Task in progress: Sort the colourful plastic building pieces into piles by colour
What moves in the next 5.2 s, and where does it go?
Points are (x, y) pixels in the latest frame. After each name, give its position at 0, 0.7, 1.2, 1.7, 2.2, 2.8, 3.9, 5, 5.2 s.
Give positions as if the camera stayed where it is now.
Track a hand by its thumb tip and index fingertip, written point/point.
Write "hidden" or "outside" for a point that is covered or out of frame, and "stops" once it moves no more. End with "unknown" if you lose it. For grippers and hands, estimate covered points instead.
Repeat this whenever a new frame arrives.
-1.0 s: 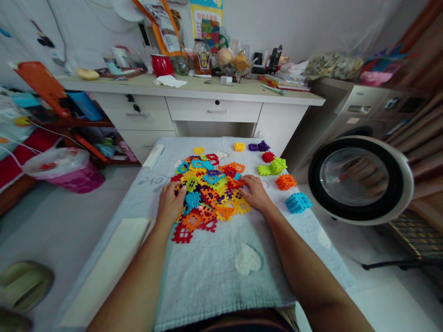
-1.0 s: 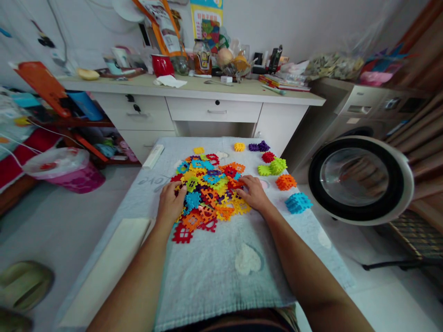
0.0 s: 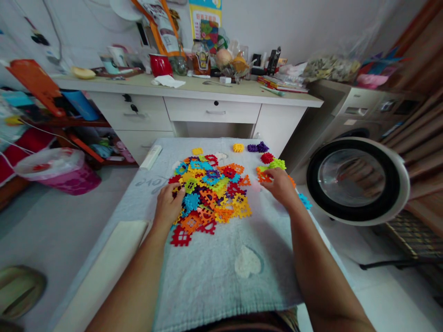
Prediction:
orange plastic piece: (264, 175) (285, 180) (285, 180) (285, 180) (285, 180) hidden hidden hidden hidden
orange triangular piece: (244, 181) (244, 181) (244, 181) (245, 183) (252, 183) (285, 174) (286, 180) stops
orange square piece: (236, 168) (236, 168) (236, 168) (236, 168) (236, 168) (236, 168) (236, 168) (248, 184) (249, 187)
right hand: (262, 182)/(262, 176) (290, 184)/(289, 181) (256, 184)/(250, 179) (250, 184)/(246, 182) (252, 186)/(255, 180) (290, 176)/(287, 171) (243, 170)/(240, 167) (252, 187)/(247, 183) (251, 192)/(248, 189)

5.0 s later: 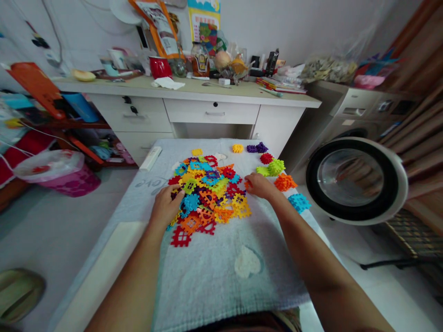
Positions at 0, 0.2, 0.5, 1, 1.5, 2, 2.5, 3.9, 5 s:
orange square piece: (248, 184) (249, 188) (260, 186) (265, 187) (269, 186) stops
yellow square piece: (239, 200) (239, 200) (239, 200) (239, 200) (239, 200) (241, 197) (245, 166) (236, 148) (237, 146)
red plastic piece: (228, 172) (228, 172) (228, 172) (228, 172) (228, 172) (228, 172) (228, 172) (228, 172) (239, 175)
right hand: (251, 187)/(246, 183) (251, 193)/(248, 189) (262, 189)/(257, 184) (267, 190)/(265, 188) (237, 207)/(238, 195) (243, 207)/(237, 193) (245, 172)/(242, 163) (239, 154)/(238, 147) (241, 172)/(240, 169)

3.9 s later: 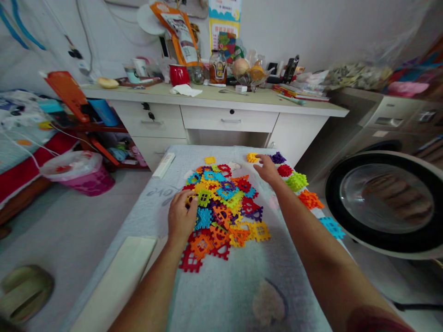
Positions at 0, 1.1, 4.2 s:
red plastic piece: (243, 184) (254, 187) hidden
right hand: (255, 165)/(255, 157) (257, 186)/(256, 181) (309, 178)/(312, 175)

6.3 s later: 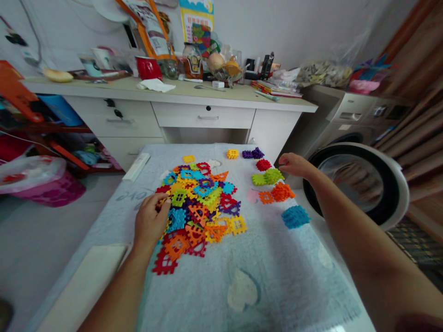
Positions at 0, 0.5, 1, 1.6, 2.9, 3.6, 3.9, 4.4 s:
right hand: (280, 168)/(278, 165) (261, 168)/(268, 164) (260, 169)/(264, 163) (258, 170)/(262, 166) (217, 201)/(213, 197) (215, 202)/(213, 199) (216, 204)/(214, 198) (220, 207)/(213, 191)

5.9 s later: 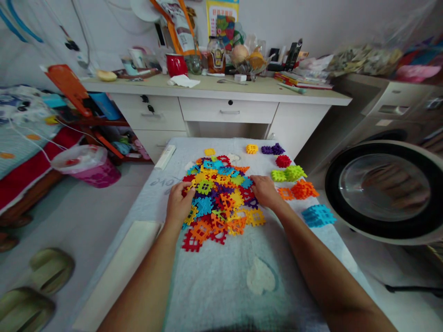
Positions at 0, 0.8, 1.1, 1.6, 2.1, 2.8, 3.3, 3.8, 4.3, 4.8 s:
red square frame piece: (248, 194) (256, 180) (256, 182) (267, 160) (269, 161) stops
orange lattice piece: (226, 202) (226, 202) (226, 202) (226, 202) (226, 202) (226, 202) (229, 198) (245, 181) hidden hidden
red square piece: hidden hidden hidden (247, 195) (247, 195) (247, 195) (244, 192) (242, 190) (239, 188) (241, 186)
right hand: (254, 187)/(248, 179) (259, 186)/(256, 171) (259, 187)/(254, 174) (270, 164)/(263, 158) unknown

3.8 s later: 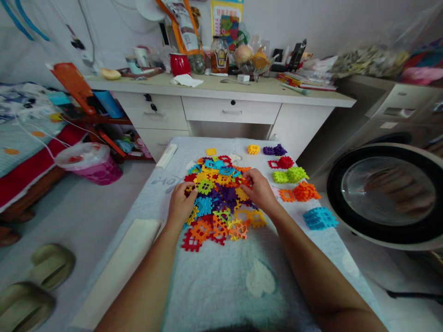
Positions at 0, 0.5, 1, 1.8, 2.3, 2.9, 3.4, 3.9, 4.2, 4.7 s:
red square piece: (243, 191) (240, 188) (242, 187) (273, 162) stops
blue square piece: (238, 177) (238, 177) (238, 177) (238, 177) (238, 177) (232, 175) (243, 179) (248, 190) (269, 194) (332, 217)
right hand: (243, 187)/(242, 183) (237, 190)/(239, 187) (243, 192)/(239, 181) (275, 164)/(269, 158) (270, 163)/(266, 156) (229, 179)/(226, 174) (250, 175)/(245, 175) (244, 194)/(243, 186) (264, 201)/(259, 184) (331, 225)/(316, 204)

